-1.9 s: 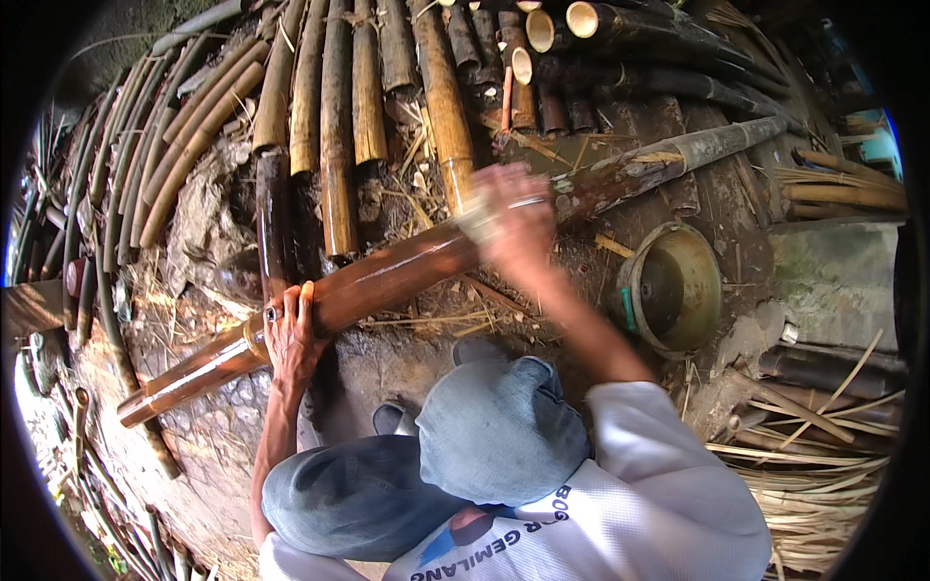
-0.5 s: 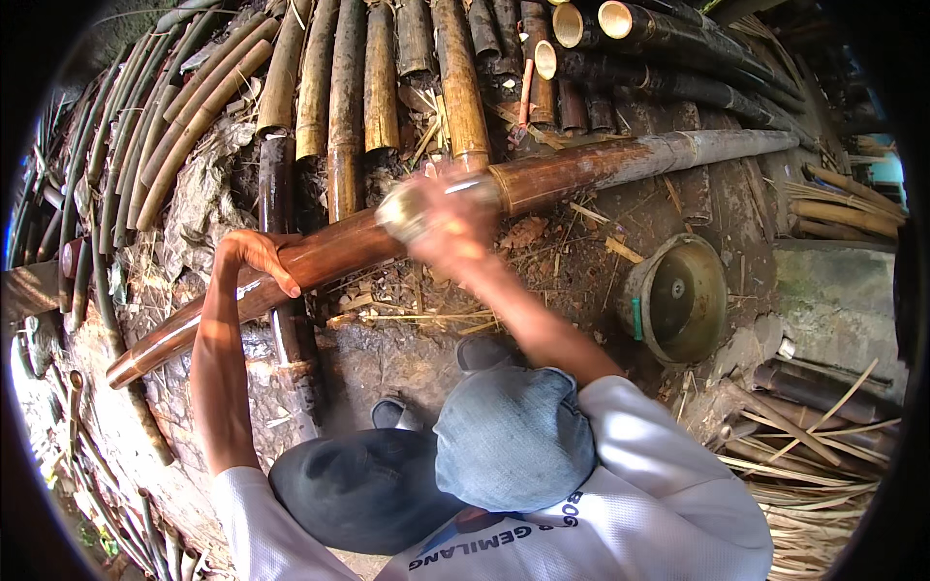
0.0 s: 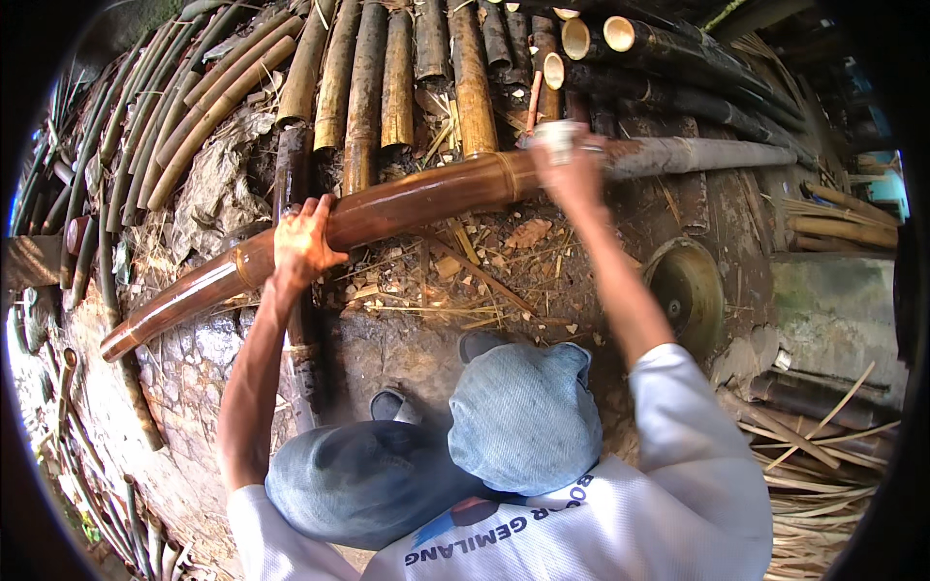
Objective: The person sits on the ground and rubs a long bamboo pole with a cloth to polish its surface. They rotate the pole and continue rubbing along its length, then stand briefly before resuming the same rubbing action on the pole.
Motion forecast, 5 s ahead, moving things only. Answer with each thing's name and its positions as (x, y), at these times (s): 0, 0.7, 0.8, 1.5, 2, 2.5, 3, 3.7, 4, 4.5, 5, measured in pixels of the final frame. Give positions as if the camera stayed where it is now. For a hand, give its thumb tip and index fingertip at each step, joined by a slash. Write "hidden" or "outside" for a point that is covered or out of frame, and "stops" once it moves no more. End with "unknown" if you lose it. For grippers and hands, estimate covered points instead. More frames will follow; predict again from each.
long glossy brown bamboo pole: (421, 198) (457, 210) (461, 209) (436, 235) (440, 228) (440, 227) (432, 222) (423, 221) (434, 217) (464, 211) (469, 226)
whitish frayed scrubbing cloth: (557, 139) (370, 242) (378, 244) (553, 172) (600, 165) (600, 169) (513, 191) (642, 214) (692, 228) (580, 147) (552, 188)
left hand: (343, 261)/(325, 192) (332, 289)/(336, 243) (333, 289)/(328, 230) (339, 304)/(336, 252) (331, 301)/(334, 255) (331, 296)/(335, 255) (342, 284)/(334, 219) (379, 252)/(351, 220) (395, 221)/(374, 207) (455, 218)/(424, 175) (383, 292)/(372, 230)
right hand: (529, 153)/(542, 142) (397, 242)/(389, 215) (411, 238)/(407, 203) (537, 173)/(541, 160) (586, 178)/(596, 149) (588, 177)/(593, 152) (514, 190)/(516, 169) (644, 283)/(648, 284) (665, 214)/(645, 203) (580, 150)/(589, 136) (562, 196)/(571, 163)

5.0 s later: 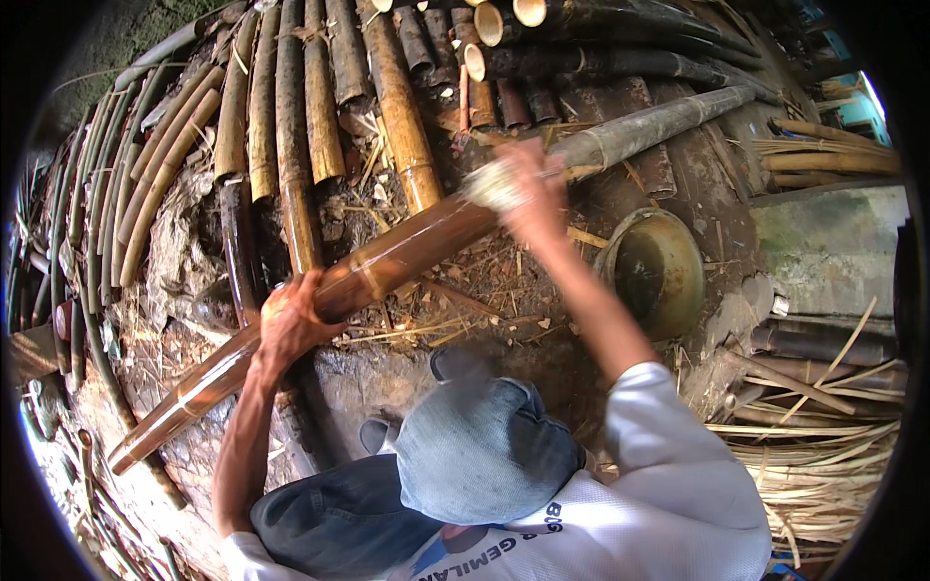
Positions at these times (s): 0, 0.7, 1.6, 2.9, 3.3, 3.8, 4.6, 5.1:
long glossy brown bamboo pole: (414, 245) (402, 263) (457, 237) (366, 245) (408, 232) (371, 210) (413, 209) (416, 219)
whitish frayed scrubbing cloth: (493, 186) (595, 138) (378, 288) (496, 174) (304, 271) (439, 150) (319, 261) (314, 262)
left hand: (343, 329)/(320, 270) (289, 367)/(263, 315) (286, 366)/(263, 295) (273, 321)/(249, 248) (278, 325)/(256, 265) (269, 286)/(253, 233) (270, 310)/(250, 234) (276, 314)/(256, 254)
right hand: (505, 193)/(508, 156) (553, 152)/(565, 131) (404, 278)/(390, 244) (494, 187)/(503, 160) (342, 272)/(320, 238) (440, 179)/(443, 146) (354, 252)/(319, 215) (354, 246)/(339, 213)

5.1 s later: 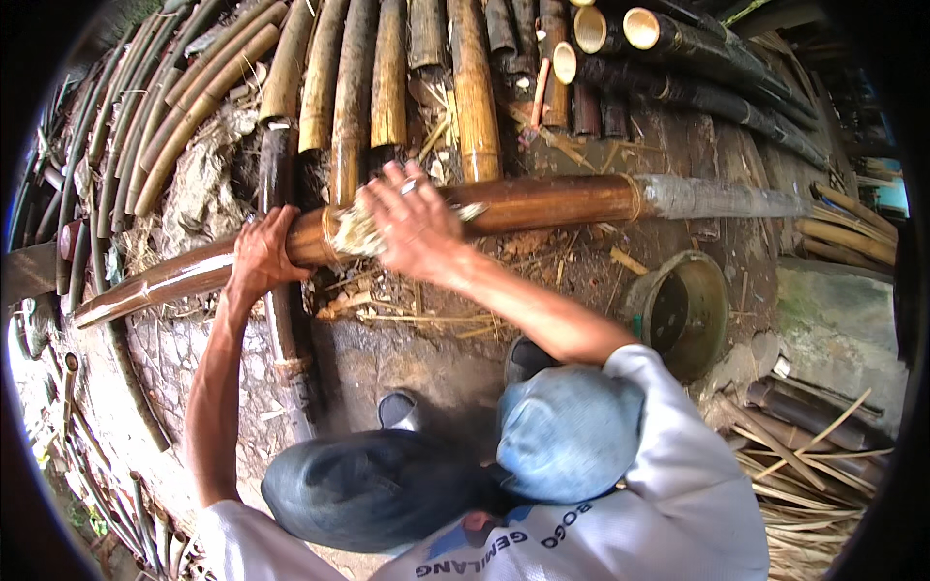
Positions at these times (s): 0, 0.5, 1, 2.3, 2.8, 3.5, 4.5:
long glossy brown bamboo pole: (472, 208) (390, 225) (429, 215) (474, 232) (325, 225) (292, 258) (342, 252)
whitish frayed scrubbing cloth: (359, 231) (419, 209) (527, 178) (384, 254) (654, 192) (555, 175) (355, 242)
left hand: (305, 276)/(294, 210) (306, 262)/(292, 206) (306, 264)/(304, 198) (315, 289)/(295, 234) (439, 247)/(436, 182) (289, 292)/(268, 237) (241, 344)/(215, 292)
right hand: (406, 223)/(396, 185) (441, 220)/(432, 179) (513, 192)/(526, 177) (430, 252)/(413, 212) (648, 197)/(660, 175) (551, 173)/(547, 151) (393, 229)/(385, 202)

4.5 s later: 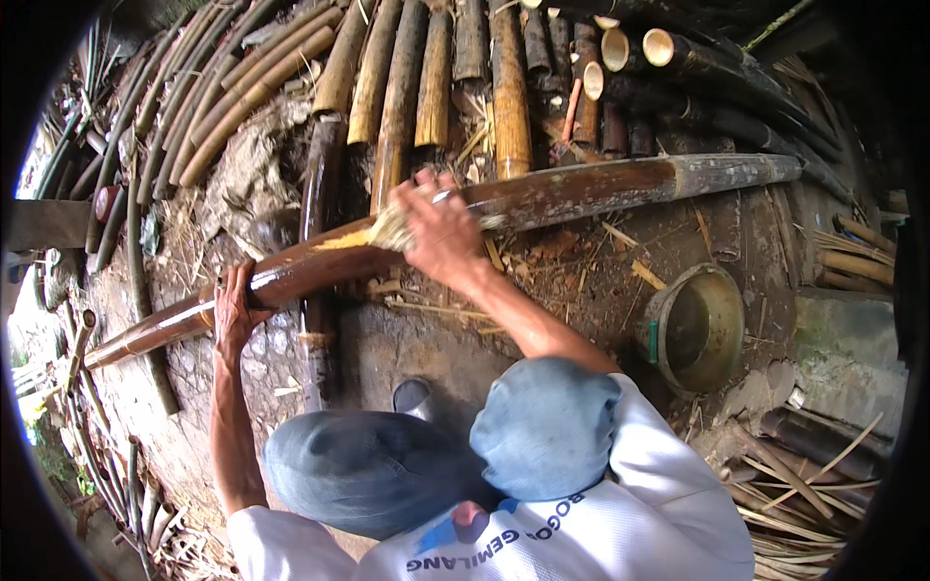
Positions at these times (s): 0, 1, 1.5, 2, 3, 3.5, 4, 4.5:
long glossy brown bamboo pole: (378, 241) (450, 205) (417, 221) (412, 224) (420, 234) (426, 237) (400, 231) (402, 239)
whitish frayed scrubbing cloth: (392, 228) (473, 197) (510, 185) (632, 167) (597, 173) (525, 197) (413, 217) (412, 211)
left hand: (268, 314)/(251, 261) (395, 237)/(375, 184) (392, 264)/(371, 209) (360, 271)/(342, 213) (358, 284)/(339, 224) (350, 281)/(327, 236) (343, 284)/(324, 220) (341, 285)/(318, 231)
right hand: (429, 220)/(424, 193) (671, 312)/(672, 314) (498, 191)/(506, 177) (611, 158)/(619, 146) (560, 172)/(564, 158) (530, 210)/(543, 186) (428, 231)/(430, 193) (438, 221)/(436, 186)

